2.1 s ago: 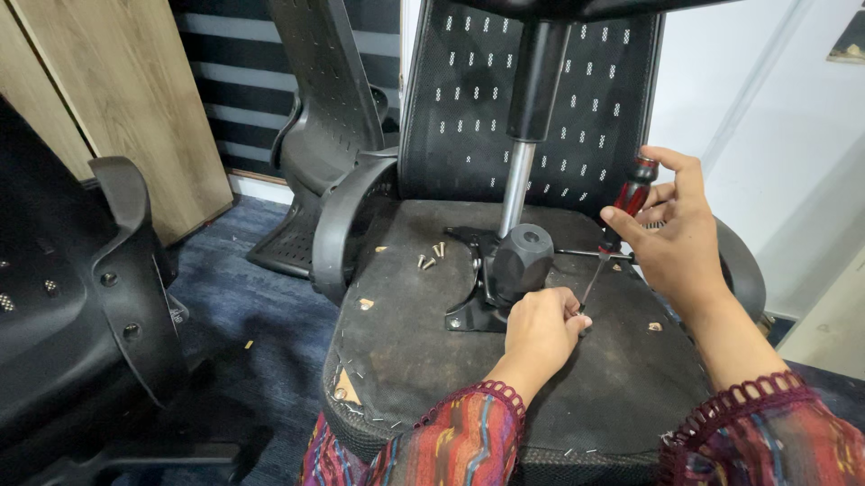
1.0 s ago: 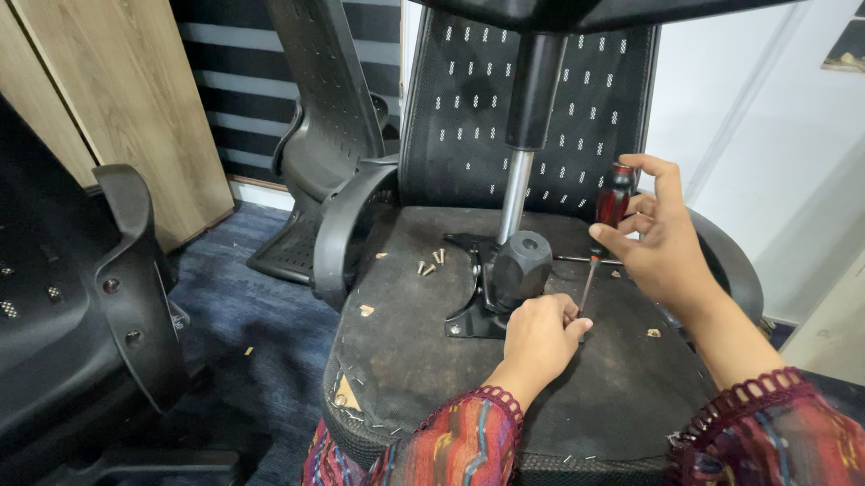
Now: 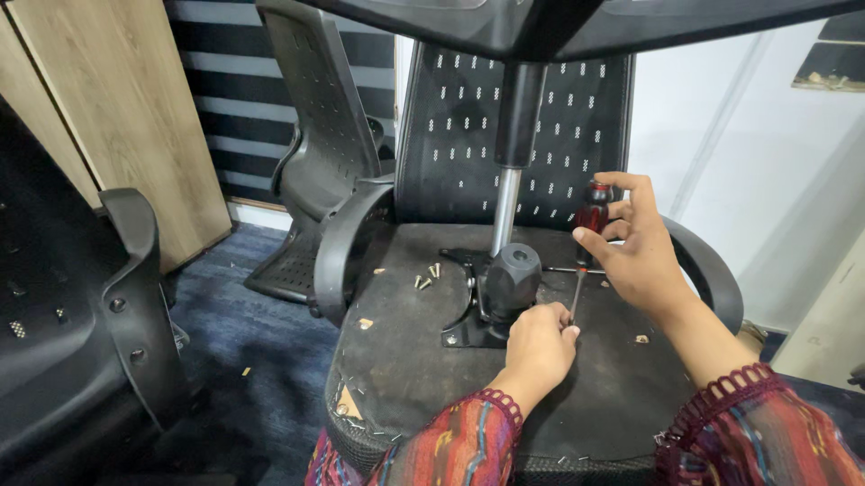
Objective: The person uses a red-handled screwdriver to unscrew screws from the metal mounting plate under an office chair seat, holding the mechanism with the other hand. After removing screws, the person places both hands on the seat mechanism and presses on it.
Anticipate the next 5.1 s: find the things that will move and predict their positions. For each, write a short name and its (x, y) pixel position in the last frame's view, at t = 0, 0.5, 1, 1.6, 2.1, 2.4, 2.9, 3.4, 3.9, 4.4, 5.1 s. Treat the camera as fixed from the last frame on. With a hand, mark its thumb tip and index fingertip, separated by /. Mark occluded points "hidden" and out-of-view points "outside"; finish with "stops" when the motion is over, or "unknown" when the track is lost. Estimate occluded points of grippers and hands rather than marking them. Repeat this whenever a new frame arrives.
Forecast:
red-handled screwdriver: (588, 243) (602, 242) (606, 244) (609, 250) (597, 249) (606, 250) (596, 246) (601, 245) (602, 243) (609, 249) (599, 249)
right hand: (578, 237)/(601, 182) (588, 240)/(622, 181) (588, 243)/(624, 183) (603, 253)/(639, 190) (590, 255)/(615, 187) (581, 253)/(629, 187) (580, 254)/(611, 185) (601, 247)/(622, 182) (599, 237)/(624, 182) (592, 238)/(633, 191) (588, 223)/(607, 193)

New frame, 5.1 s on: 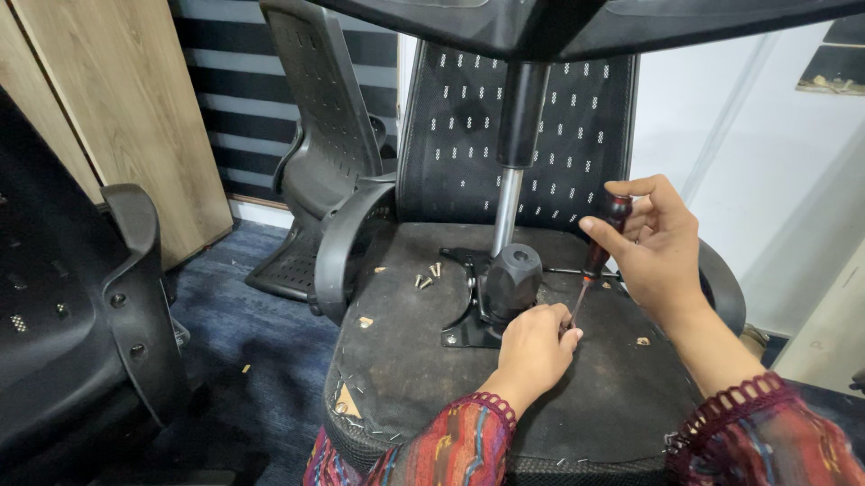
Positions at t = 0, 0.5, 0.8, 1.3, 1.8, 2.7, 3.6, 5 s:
left hand: (579, 334)/(565, 331) (579, 333)/(562, 333) (577, 336)/(566, 331) (577, 335)/(567, 331) (609, 311)/(579, 290) (576, 343)/(566, 336) stops
right hand: (589, 225)/(608, 195) (593, 215)/(589, 186) (585, 222)/(607, 195) (581, 224)/(594, 190) (613, 207)/(614, 193) (604, 216)/(610, 197) (601, 211)/(626, 199) (603, 215)/(616, 203)

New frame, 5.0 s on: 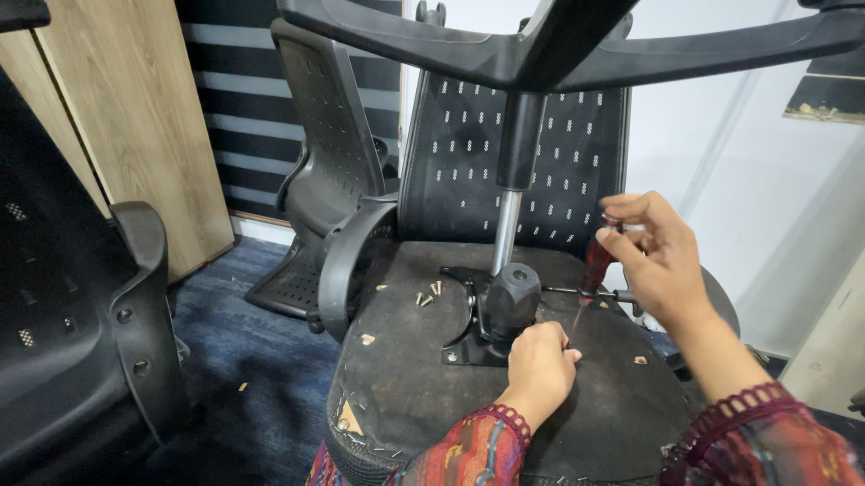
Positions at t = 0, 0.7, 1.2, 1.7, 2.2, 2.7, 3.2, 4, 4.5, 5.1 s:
right hand: (601, 234)/(614, 222) (612, 232)/(615, 221) (608, 229)/(601, 211) (585, 228)/(603, 218) (599, 228)/(605, 209) (616, 225)/(605, 204) (611, 226)/(616, 213) (618, 225)/(611, 215) (599, 230)/(606, 218) (610, 226)/(611, 215)

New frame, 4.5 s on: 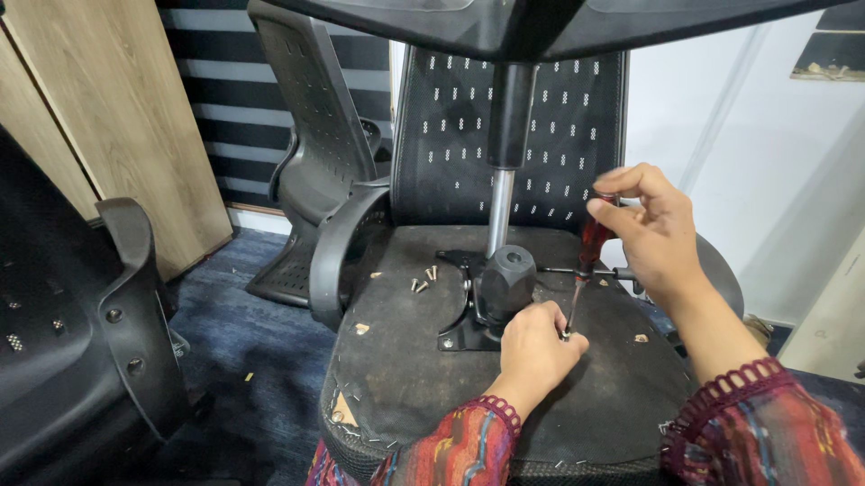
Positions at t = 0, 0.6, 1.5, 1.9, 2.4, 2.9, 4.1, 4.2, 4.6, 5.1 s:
right hand: (595, 208)/(603, 196) (607, 203)/(608, 192) (599, 205)/(608, 192) (606, 206)/(598, 195) (583, 211)/(589, 199) (578, 216)/(600, 205) (600, 203)/(622, 199) (598, 206)/(624, 200) (603, 207)/(606, 196) (613, 206)/(605, 198)

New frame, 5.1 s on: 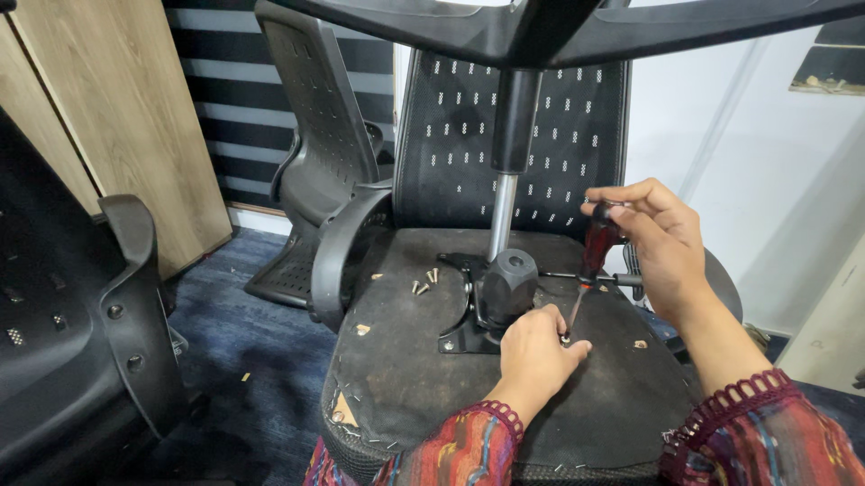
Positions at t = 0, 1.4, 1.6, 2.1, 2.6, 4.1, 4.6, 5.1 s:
right hand: (616, 211)/(608, 203) (606, 210)/(595, 203) (598, 214)/(602, 202) (602, 216)/(590, 198) (586, 223)/(592, 203) (596, 214)/(602, 204) (612, 215)/(602, 202) (605, 211)/(609, 201)

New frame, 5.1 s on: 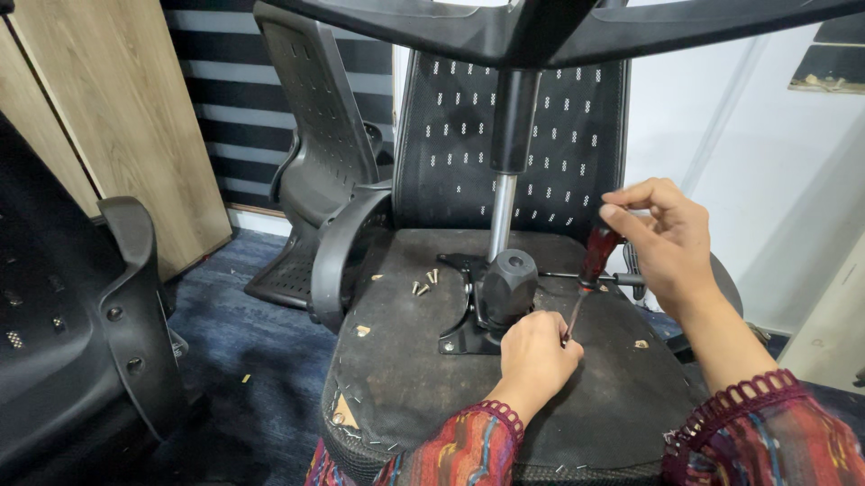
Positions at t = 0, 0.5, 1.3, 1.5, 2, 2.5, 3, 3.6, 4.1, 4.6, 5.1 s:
right hand: (605, 211)/(609, 201) (586, 219)/(603, 210) (605, 217)/(598, 208) (592, 217)/(605, 208) (614, 214)/(611, 206) (612, 212)/(610, 202) (591, 217)/(612, 212) (583, 220)/(607, 217) (586, 221)/(608, 212) (587, 223)/(602, 213) (593, 220)/(593, 211)

